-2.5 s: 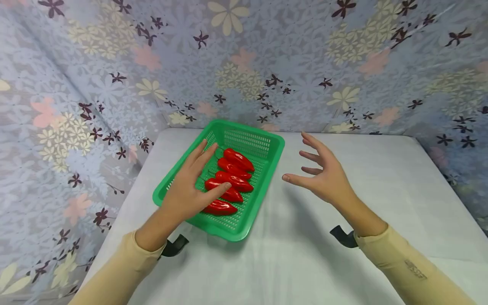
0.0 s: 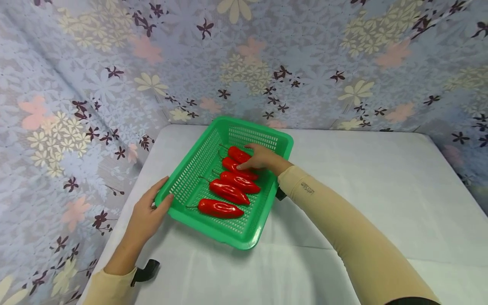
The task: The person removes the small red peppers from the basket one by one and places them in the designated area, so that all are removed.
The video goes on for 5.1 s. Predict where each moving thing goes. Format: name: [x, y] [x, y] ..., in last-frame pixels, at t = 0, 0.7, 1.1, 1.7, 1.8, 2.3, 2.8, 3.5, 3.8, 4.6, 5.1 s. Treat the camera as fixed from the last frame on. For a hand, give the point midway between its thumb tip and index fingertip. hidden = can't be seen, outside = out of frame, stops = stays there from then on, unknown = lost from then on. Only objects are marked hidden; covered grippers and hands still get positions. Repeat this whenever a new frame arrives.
small red pepper: [240, 157] [241, 154] [241, 140] [276, 125] [286, 126] [335, 135] [337, 163] [338, 167] stops
right hand: [247, 157] [249, 154] [251, 142] [284, 129] [293, 129] [340, 138] [341, 165] [346, 155] [344, 151] [302, 129] [275, 132]

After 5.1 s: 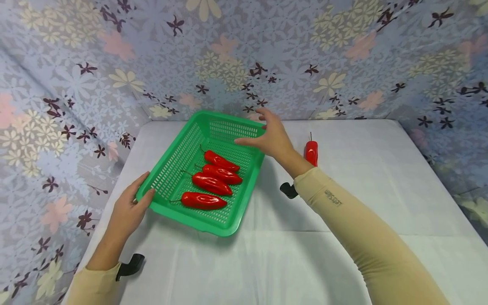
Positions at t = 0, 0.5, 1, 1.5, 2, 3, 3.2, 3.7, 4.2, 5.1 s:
small red pepper: [221, 162] [221, 162] [221, 162] [215, 158] [214, 156] [214, 148] [218, 141] [243, 132] [280, 131] [334, 155]
right hand: [251, 124] [229, 137] [219, 152] [219, 157] [221, 154] [223, 147] [226, 141] [251, 132] [288, 131] [342, 156]

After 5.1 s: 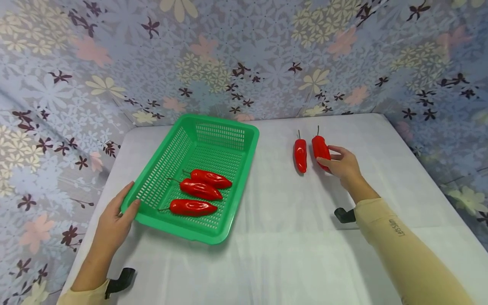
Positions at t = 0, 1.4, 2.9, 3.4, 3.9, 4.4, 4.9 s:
small red pepper: [211, 179] [211, 179] [211, 179] [211, 179] [211, 179] [204, 180] [199, 166]
right hand: [329, 153] [322, 133] [210, 157] [205, 165] [209, 171] [207, 174] [203, 161]

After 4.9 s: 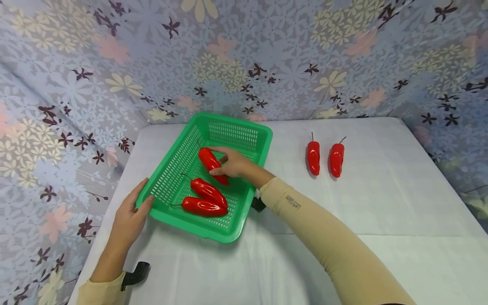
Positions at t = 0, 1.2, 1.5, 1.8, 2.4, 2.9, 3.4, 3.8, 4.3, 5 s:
small red pepper: [213, 165] [265, 143] [289, 143] [296, 150] [291, 158] [288, 162] stops
right hand: [216, 160] [267, 134] [290, 134] [297, 142] [293, 152] [293, 139] [286, 137] [270, 133] [234, 144] [209, 179]

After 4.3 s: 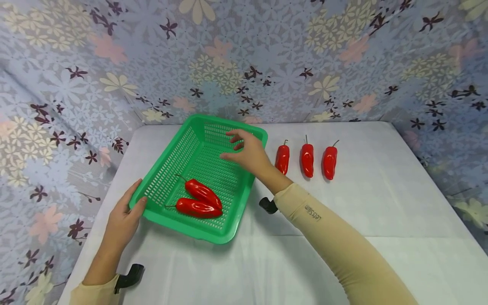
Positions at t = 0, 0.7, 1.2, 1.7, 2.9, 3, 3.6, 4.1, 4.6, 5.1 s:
small red pepper: [204, 193] [204, 193] [200, 190] [198, 186] [247, 156] [257, 155] [324, 151] [362, 141] [354, 163] [352, 170]
right hand: [230, 145] [204, 180] [205, 186] [201, 177] [250, 144] [260, 142] [329, 137] [369, 128] [362, 154] [362, 159]

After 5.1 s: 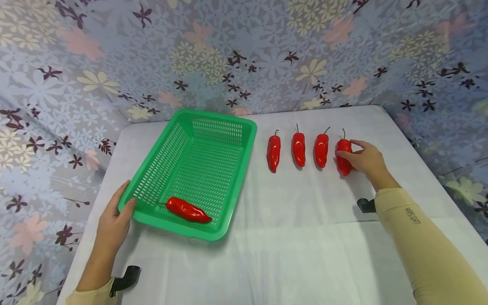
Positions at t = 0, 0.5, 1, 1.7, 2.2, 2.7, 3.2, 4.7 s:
small red pepper: [188, 210] [188, 210] [188, 210] [188, 210] [188, 210] [188, 210] [186, 209] [202, 173]
right hand: [354, 145] [360, 126] [327, 111] [246, 126] [196, 155] [185, 181] [185, 201] [204, 168]

